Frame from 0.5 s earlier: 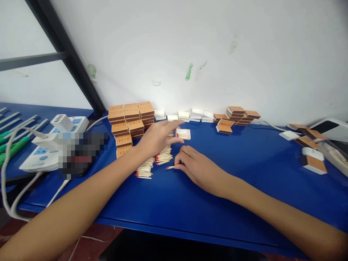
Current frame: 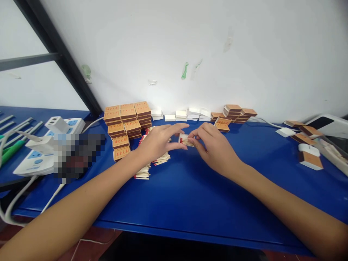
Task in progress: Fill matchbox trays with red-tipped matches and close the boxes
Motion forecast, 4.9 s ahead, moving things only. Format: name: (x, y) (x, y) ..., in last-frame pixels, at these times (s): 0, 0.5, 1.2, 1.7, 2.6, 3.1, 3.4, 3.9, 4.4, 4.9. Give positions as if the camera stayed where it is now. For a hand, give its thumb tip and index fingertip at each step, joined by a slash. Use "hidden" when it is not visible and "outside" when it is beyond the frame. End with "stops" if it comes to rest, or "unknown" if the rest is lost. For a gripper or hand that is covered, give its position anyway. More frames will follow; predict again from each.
white matchbox tray: (185, 140) (180, 131) (179, 132) (182, 137) (187, 141) (180, 131) (178, 128) (178, 125) (175, 124) (175, 126)
small bunch of red-tipped matches: hidden (163, 171) (163, 172) (192, 140) (188, 144) hidden hidden hidden hidden hidden
red-tipped match: hidden (158, 167) (179, 154) (179, 154) (179, 154) (180, 159) hidden hidden hidden hidden
left hand: (187, 149)/(189, 127) (181, 138)/(179, 119) (181, 138)/(180, 119) (183, 146)/(184, 125) (188, 150)/(191, 129) (181, 138)/(180, 119) (179, 135)/(177, 117) (179, 134)/(177, 115) (176, 131)/(172, 113) (175, 133)/(173, 115)
right hand: (193, 138)/(190, 140) (172, 166)/(164, 164) (168, 171)/(171, 173) (199, 139)/(199, 140) (193, 144)/(193, 144) (181, 157)/(182, 160) (178, 155)/(170, 157) (170, 157)/(170, 158) (167, 156)/(166, 155) (170, 155)/(169, 157)

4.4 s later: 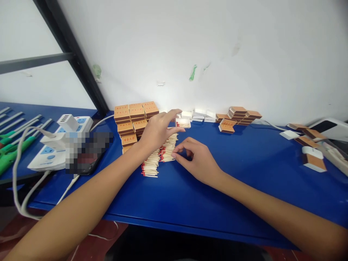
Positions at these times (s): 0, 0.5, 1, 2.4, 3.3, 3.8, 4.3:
white matchbox tray: (183, 123) (183, 125) (184, 128) (191, 137) (186, 129) stops
left hand: (184, 131)/(181, 113) (183, 132)/(182, 115) (183, 133)/(183, 116) (191, 145)/(193, 124) (186, 136)/(186, 121) stops
right hand: (175, 155)/(174, 154) (178, 154)/(177, 155) (175, 157)/(175, 158) (196, 136)/(195, 137) (180, 159)/(176, 158) (174, 162)/(172, 163) (175, 165)/(175, 167)

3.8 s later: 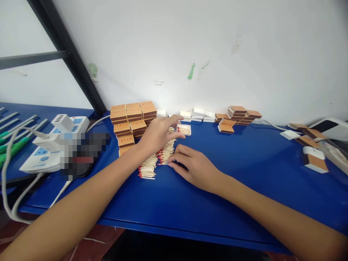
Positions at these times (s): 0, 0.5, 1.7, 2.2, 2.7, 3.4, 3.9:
white matchbox tray: (184, 130) (184, 130) (185, 133) (189, 136) (186, 132) (185, 132) (189, 138)
small bunch of red-tipped matches: (165, 164) (165, 167) (171, 166) (189, 136) hidden hidden hidden
red-tipped match: hidden hidden hidden (172, 163) (172, 164) (179, 153) (190, 136)
left hand: (184, 136)/(184, 121) (185, 137)/(185, 120) (184, 139)/(186, 122) (191, 145)/(192, 124) (185, 137)/(186, 122) (183, 138)/(186, 122) (191, 146)/(194, 127)
right hand: (172, 163)/(169, 165) (173, 166)/(173, 168) (176, 162)/(179, 163) (196, 137)/(193, 137) (174, 165)/(174, 164) (183, 152)/(183, 153) (195, 137)/(194, 137)

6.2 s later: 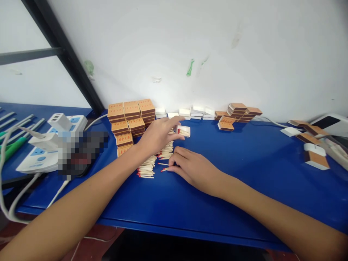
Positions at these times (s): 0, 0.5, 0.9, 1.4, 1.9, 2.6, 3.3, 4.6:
white matchbox tray: (184, 131) (185, 133) (189, 137) (184, 130) (184, 130) (184, 129) (186, 134) (183, 127)
small bunch of red-tipped matches: (166, 170) (187, 134) (190, 134) hidden hidden hidden hidden hidden
red-tipped match: (163, 164) (163, 164) (163, 164) (163, 164) (163, 163) (164, 162) (189, 129) hidden
left hand: (184, 137)/(184, 120) (185, 141)/(188, 121) (191, 144)/(193, 123) (183, 135)/(185, 118) (185, 136)/(184, 117) (184, 136)/(184, 118) (187, 141)/(187, 121) (183, 133)/(183, 116)
right hand: (168, 168)/(173, 167) (192, 135)/(194, 135) (194, 134)/(192, 135) (179, 153)/(177, 153) (170, 163)/(170, 161) (170, 162)/(170, 162) (197, 130)/(197, 130) (174, 158)/(174, 159)

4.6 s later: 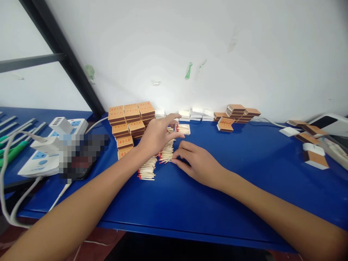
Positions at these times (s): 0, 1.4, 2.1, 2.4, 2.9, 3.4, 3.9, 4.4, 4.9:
white matchbox tray: (183, 129) (184, 131) (183, 130) (183, 130) (187, 136) (184, 133) (184, 131) (185, 134) (188, 137)
red-tipped match: hidden (174, 163) (173, 163) (174, 165) (188, 133) hidden hidden hidden hidden
red-tipped match: hidden (193, 155) (175, 166) (175, 166) (188, 134) hidden hidden hidden hidden
small bunch of red-tipped matches: hidden hidden hidden hidden hidden hidden (166, 161) (186, 139) (188, 135)
left hand: (183, 135)/(183, 118) (185, 138)/(183, 119) (184, 137)/(183, 118) (184, 137)/(183, 119) (187, 142)/(188, 123) (184, 138)/(185, 120) (183, 137)/(183, 119) (183, 139)/(185, 123) (190, 144)/(190, 125)
right hand: (175, 159)/(175, 161) (194, 142)/(192, 144) (184, 163)/(185, 167) (180, 162)/(181, 165) (196, 135)/(195, 135) (189, 143)/(187, 143) (172, 160)/(173, 161) (191, 138)/(192, 138) (195, 134)/(195, 135)

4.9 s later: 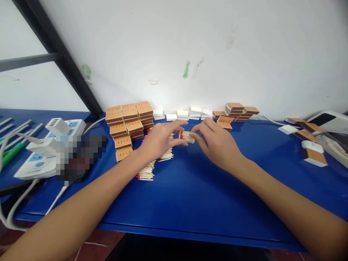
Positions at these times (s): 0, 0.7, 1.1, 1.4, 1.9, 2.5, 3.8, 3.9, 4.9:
white matchbox tray: (186, 137) (182, 129) (182, 129) (182, 130) (182, 131) (188, 136) (183, 130) (182, 130) (185, 134)
small bunch of red-tipped matches: hidden (164, 163) (166, 159) (167, 161) (170, 162) (187, 134) hidden hidden hidden
small bunch of red-tipped matches: hidden hidden hidden hidden hidden hidden (167, 164) (168, 164) (186, 135)
left hand: (188, 144)/(189, 124) (182, 136)/(182, 118) (181, 135)/(182, 118) (182, 136)/(181, 118) (181, 137)/(181, 120) (189, 144)/(189, 125) (183, 136)/(182, 118) (183, 137)/(182, 118) (186, 141)/(186, 123)
right hand: (193, 133)/(193, 134) (171, 161)/(171, 162) (172, 159)/(173, 159) (174, 158)/(174, 160) (176, 158)/(178, 160) (195, 133)/(194, 133) (174, 161)/(175, 162) (174, 162)/(176, 163) (192, 138)/(189, 138)

